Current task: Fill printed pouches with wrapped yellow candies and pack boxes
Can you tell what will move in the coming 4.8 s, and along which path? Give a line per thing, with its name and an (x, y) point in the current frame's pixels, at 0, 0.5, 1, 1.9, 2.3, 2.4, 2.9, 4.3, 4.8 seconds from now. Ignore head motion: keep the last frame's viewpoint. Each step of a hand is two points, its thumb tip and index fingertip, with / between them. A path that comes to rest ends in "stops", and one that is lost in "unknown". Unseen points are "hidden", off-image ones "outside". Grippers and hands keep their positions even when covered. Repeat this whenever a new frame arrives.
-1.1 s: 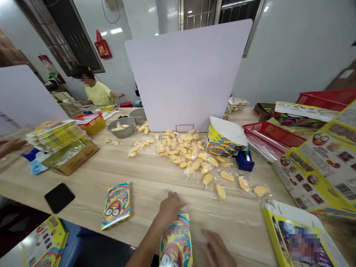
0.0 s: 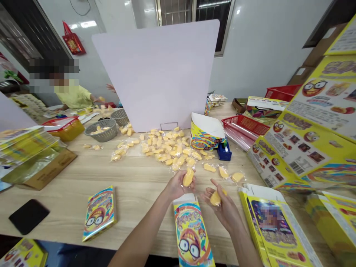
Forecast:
bunch of wrapped yellow candies: (216, 197) (208, 195) (215, 208) (211, 207) (212, 209) (211, 210) (205, 211) hidden hidden
wrapped yellow candy: (189, 177) (192, 185) hidden hidden hidden hidden hidden hidden hidden
wrapped yellow candy: hidden hidden hidden (169, 168) (164, 179) (163, 181) (187, 195) hidden hidden
left hand: (188, 167)/(197, 175) (193, 180)/(201, 183) (183, 159)/(180, 157) (182, 177)/(176, 164) (162, 168)/(172, 175) (157, 168)/(174, 178) (183, 179)/(196, 185) (196, 224)/(192, 218) unknown
right hand: (216, 185)/(211, 180) (199, 188)/(199, 180) (215, 198)/(212, 191) (221, 197)/(210, 189) (224, 202)/(208, 190) (223, 203)/(205, 190) (208, 211)/(196, 194) unknown

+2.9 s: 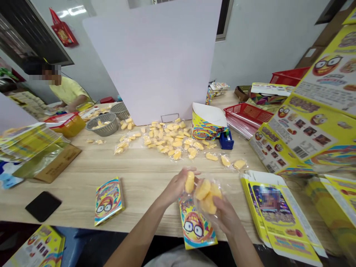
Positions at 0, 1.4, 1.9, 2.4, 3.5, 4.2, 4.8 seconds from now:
yellow cartoon candy box: (196, 222) hidden hidden (196, 213) (204, 234) (202, 234) (197, 226)
left hand: (185, 167)/(198, 172) (198, 208)/(194, 204) unknown

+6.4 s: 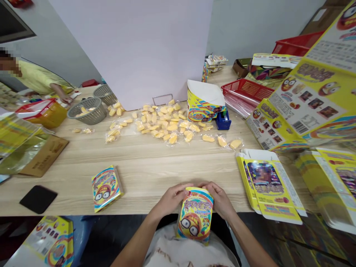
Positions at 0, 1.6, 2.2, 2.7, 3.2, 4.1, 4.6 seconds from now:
yellow cartoon candy box: (195, 214) (182, 197) (174, 208) (136, 182) (109, 185) (106, 189) (106, 189)
yellow cartoon candy box: (269, 185) (269, 185) (269, 185) (269, 185) (264, 182) (182, 196) (177, 203)
left hand: (189, 191)/(193, 186) (174, 171)/(175, 173) (184, 186)/(184, 177) (140, 167)/(128, 157) (123, 185)/(123, 174) (181, 170)/(179, 178) (185, 183)/(185, 193)
right hand: (205, 186)/(203, 191) (226, 122)/(224, 124) (187, 188)/(175, 152) (224, 162)/(223, 154) (256, 176)/(284, 175) (185, 194)/(190, 176) (183, 199)/(189, 176)

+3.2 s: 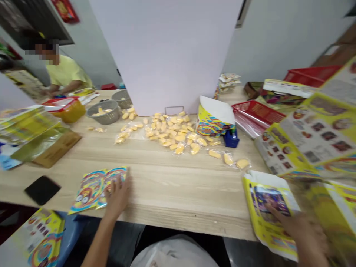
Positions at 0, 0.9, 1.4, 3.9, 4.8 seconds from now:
yellow cartoon candy box: (274, 210) (192, 211) (182, 217) (167, 238) (197, 225)
left hand: (127, 187)/(128, 177) (189, 182)/(186, 190) (191, 196)/(190, 207) (185, 195)/(187, 191) (181, 189)/(185, 192)
right hand: (265, 202)/(296, 206) (189, 208)/(197, 189) (185, 213)/(195, 190) unknown

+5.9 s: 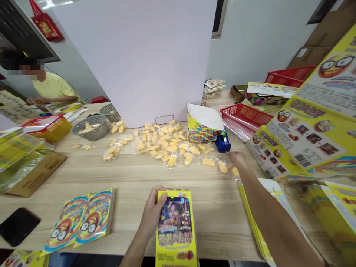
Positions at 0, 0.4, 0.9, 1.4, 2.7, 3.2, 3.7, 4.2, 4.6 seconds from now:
yellow cartoon candy box: (176, 226) (163, 247) outside (171, 230) (124, 215) stops
yellow cartoon candy box: (267, 215) (267, 215) (267, 215) (267, 215) hidden (181, 244) (173, 245) outside (192, 259)
wrapped yellow candy: (222, 166) (222, 166) (217, 188) (210, 216) (214, 176) stops
left hand: (167, 194)/(164, 193) (171, 204)/(172, 201) (187, 257)/(182, 228) outside/(181, 253) (154, 210)/(154, 213) (194, 220)/(186, 218) (183, 222)/(184, 234) outside (169, 235)/(167, 208)
right hand: (225, 146)/(224, 145) (205, 185)/(197, 167) (181, 246)/(169, 190) (213, 227)/(206, 220) unknown

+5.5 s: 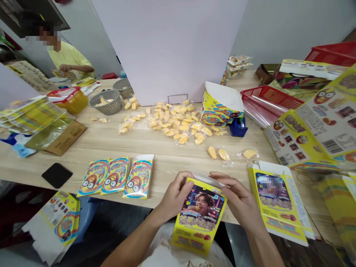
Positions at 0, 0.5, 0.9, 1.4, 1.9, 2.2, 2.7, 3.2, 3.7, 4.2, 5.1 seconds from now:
yellow cartoon candy box: (199, 215) (202, 218) (202, 214) (195, 208) (189, 197) (188, 188) (177, 186) (182, 203) (199, 209) (224, 206) (202, 202)
wrapped yellow candy: (212, 152) (212, 152) (212, 152) (212, 152) (212, 152) (212, 152) (212, 152) (212, 152) (212, 152) (212, 152) (251, 164)
wrapped yellow candy: (224, 154) (224, 154) (224, 154) (224, 154) (224, 154) (224, 154) (224, 154) (224, 154) (224, 154) (219, 150) (258, 160)
left hand: (192, 182)/(193, 181) (197, 192)/(195, 179) (193, 186)/(197, 180) (186, 181)/(191, 177) (177, 171)/(181, 171) (177, 166)/(179, 167) (176, 157)/(180, 160) (196, 182)/(195, 175) (194, 236)/(194, 220) (218, 234)/(220, 207) (202, 152)/(204, 149)
right hand: (221, 187)/(217, 181) (213, 186)/(210, 187) (225, 194)/(217, 186) (212, 198)/(204, 184) (245, 122)/(244, 122) (244, 125)/(242, 125) (225, 139)/(224, 141) (193, 186)/(181, 152) (224, 156)/(220, 152) (213, 154)/(221, 146) (247, 152)/(247, 159)

